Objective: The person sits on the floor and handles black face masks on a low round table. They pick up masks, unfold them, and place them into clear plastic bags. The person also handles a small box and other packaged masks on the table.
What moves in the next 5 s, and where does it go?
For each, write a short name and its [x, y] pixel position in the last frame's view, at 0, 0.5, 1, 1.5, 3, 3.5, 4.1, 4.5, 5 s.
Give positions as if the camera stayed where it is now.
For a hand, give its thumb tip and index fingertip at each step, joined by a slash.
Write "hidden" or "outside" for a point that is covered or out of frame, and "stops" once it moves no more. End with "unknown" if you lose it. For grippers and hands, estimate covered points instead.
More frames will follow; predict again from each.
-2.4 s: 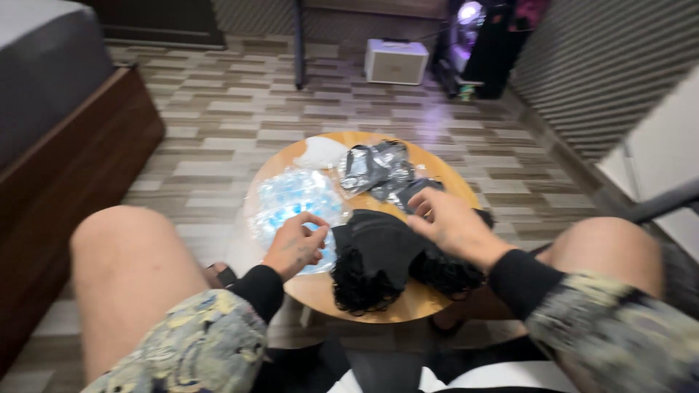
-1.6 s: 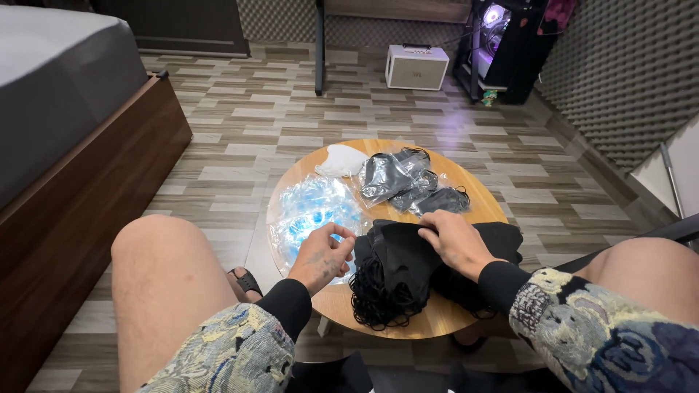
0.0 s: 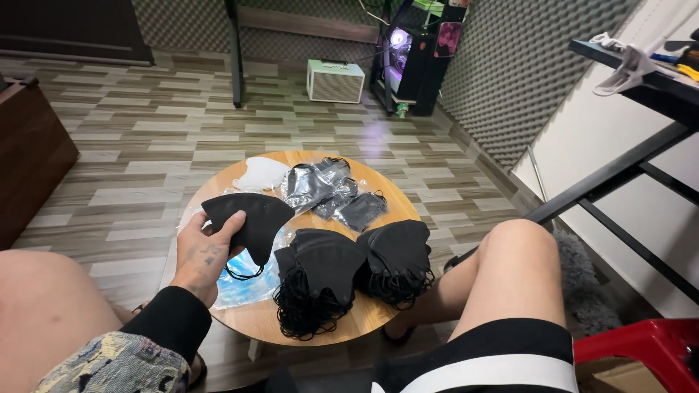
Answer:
black face mask stack: [251, 221] [250, 225] [254, 226] [299, 235] [293, 248] stops
small white and black computer mouse: hidden hidden hidden [472, 209] [427, 224] stops
left hand: [243, 211]/[230, 212] [243, 214]/[230, 214] [247, 216]/[232, 217] [287, 227]/[277, 226] [282, 240]/[275, 236] stops

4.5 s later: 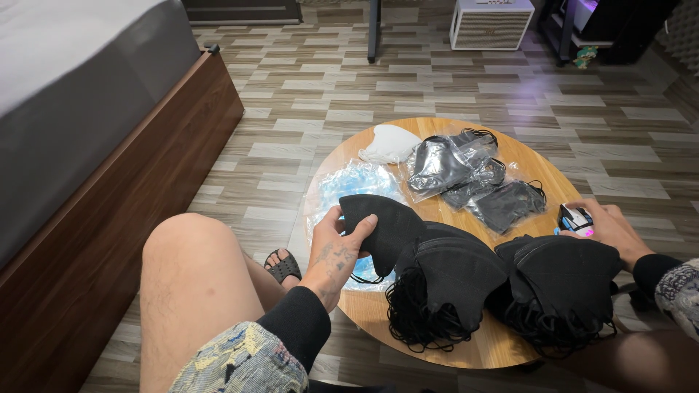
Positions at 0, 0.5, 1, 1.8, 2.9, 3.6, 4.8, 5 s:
black face mask stack: [383, 226] [384, 226] [384, 225] [385, 214] [384, 226] [409, 238] [390, 234] [385, 231]
black face mask: hidden hidden hidden [454, 267] [491, 272] [423, 256] hidden hidden
left hand: [371, 216]/[368, 209] [371, 216]/[371, 209] [370, 216]/[373, 208] [366, 203]/[374, 199] [359, 212]/[366, 207] [400, 210]/[418, 225] [376, 212]/[383, 227] [365, 211]/[375, 222]
right hand: [558, 236]/[566, 204] [558, 235]/[566, 204] [558, 234]/[567, 203] [593, 165]/[592, 153] [512, 239]/[512, 229] [437, 219]/[449, 209] [462, 236]/[467, 230] [461, 270]/[467, 244]

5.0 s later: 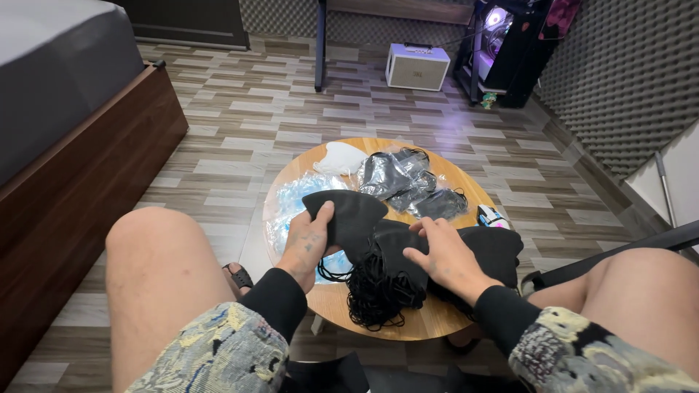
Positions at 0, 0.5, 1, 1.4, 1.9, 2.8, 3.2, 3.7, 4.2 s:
black face mask stack: [348, 218] [359, 220] [360, 223] [355, 221] [364, 216] [377, 235] [385, 233] [386, 235] [345, 216]
black face mask: hidden hidden [407, 246] [415, 240] [412, 271] hidden hidden hidden hidden
left hand: [332, 200]/[339, 213] [345, 199]/[350, 211] [348, 202]/[351, 215] [341, 201]/[344, 214] [352, 197]/[356, 209] [371, 191]/[379, 207] [356, 192]/[359, 188] [363, 190]/[377, 198] [341, 206]/[339, 222]
right hand: [409, 252]/[413, 232] [406, 255]/[415, 230] [413, 234]/[423, 230] [428, 210]/[421, 210] [414, 233]/[415, 239] [390, 215]/[393, 210] [400, 209]/[394, 206] [404, 207]/[396, 205] [402, 237]/[400, 224]

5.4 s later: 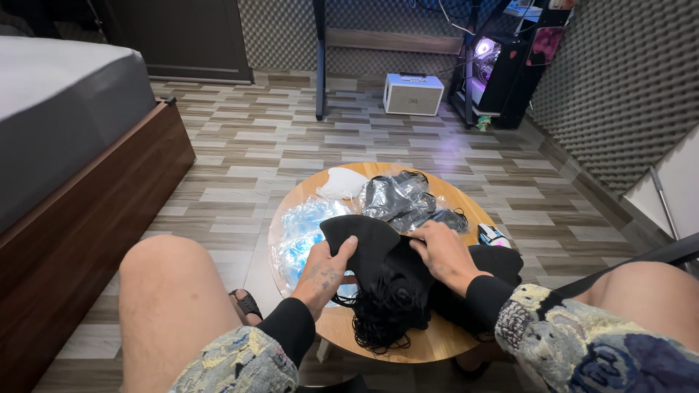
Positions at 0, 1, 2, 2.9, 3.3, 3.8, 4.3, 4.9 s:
black face mask stack: [364, 242] [371, 247] [390, 259] [368, 248] [362, 242] [369, 246] [364, 242] [366, 235]
black face mask: [407, 265] [384, 258] hidden hidden hidden hidden hidden hidden
black face mask: hidden hidden hidden hidden hidden hidden [421, 253] [388, 276]
left hand: [360, 232]/[360, 239] [376, 242]/[382, 248] [358, 218]/[363, 217] [364, 231]/[365, 247] [356, 230]/[358, 238] [360, 235]/[360, 238] [355, 230]/[356, 237] [372, 234]/[376, 243]
right hand: [411, 242]/[411, 241] [386, 240]/[391, 234] [401, 230]/[398, 227] [399, 217]/[398, 229] [411, 275]/[418, 253] [419, 260]/[428, 250] [442, 230]/[434, 229] [398, 248]/[398, 245]

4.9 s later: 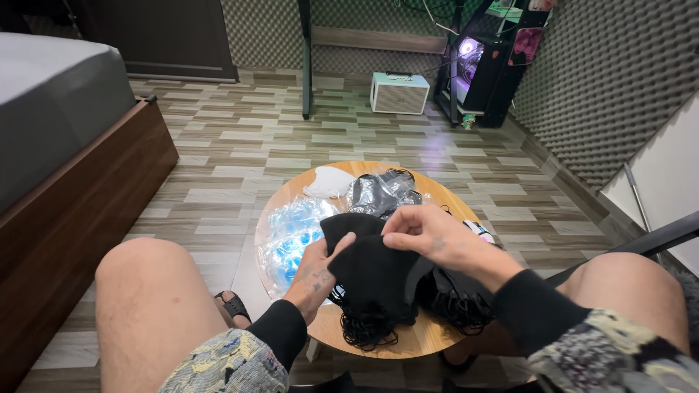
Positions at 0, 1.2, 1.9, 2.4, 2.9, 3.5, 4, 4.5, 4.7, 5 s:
black face mask stack: [352, 231] [379, 253] [373, 253] [335, 234] [349, 239] [352, 244] [349, 241] [352, 241] [357, 245] [362, 246]
black face mask: hidden hidden hidden hidden hidden [399, 266] [421, 228] [385, 257] [378, 251] [375, 250]
left hand: [358, 229]/[363, 239] [342, 212]/[348, 212] [345, 210]/[360, 224] [329, 222]/[331, 236] [342, 229]/[343, 242] [344, 233]/[345, 246] [340, 231]/[342, 243] [354, 235]/[360, 255] [363, 234]/[368, 259] [369, 235]/[373, 256]
right hand: [384, 243]/[384, 241] [396, 225]/[388, 236] [385, 226]/[373, 233] [393, 238]/[393, 237] [398, 272]/[400, 250] [408, 253]/[414, 250] [436, 209]/[432, 212] [391, 232]/[393, 230] [388, 227]/[397, 225] [382, 230]/[391, 228]

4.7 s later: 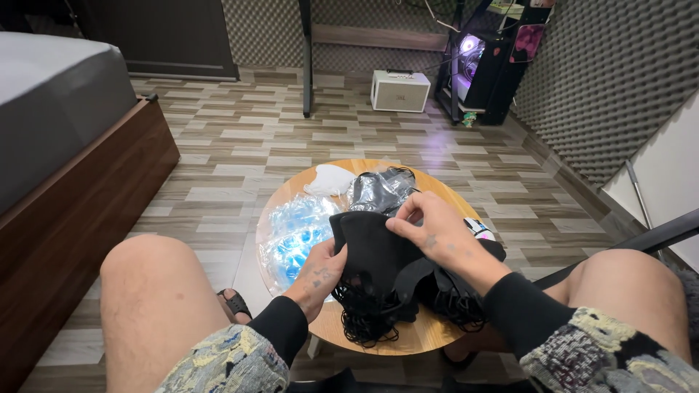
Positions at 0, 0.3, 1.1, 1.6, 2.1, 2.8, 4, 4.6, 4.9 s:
black face mask stack: [358, 242] [363, 244] [379, 252] [373, 253] [351, 240] [357, 245] [352, 241] [361, 249] [372, 255]
left hand: [364, 232]/[369, 256] [370, 233]/[374, 254] [346, 213]/[359, 213] [344, 208]/[366, 218] [344, 235]/[344, 240] [349, 239]/[351, 240] [359, 229]/[358, 226] [357, 218]/[356, 226] [338, 215]/[347, 218]
right hand: [389, 224]/[398, 223] [383, 228]/[392, 226] [394, 228]/[382, 240] [389, 232]/[380, 245] [397, 235]/[399, 236] [397, 264]/[404, 251] [373, 219]/[377, 215] [363, 220]/[366, 217] [374, 225]/[368, 232]

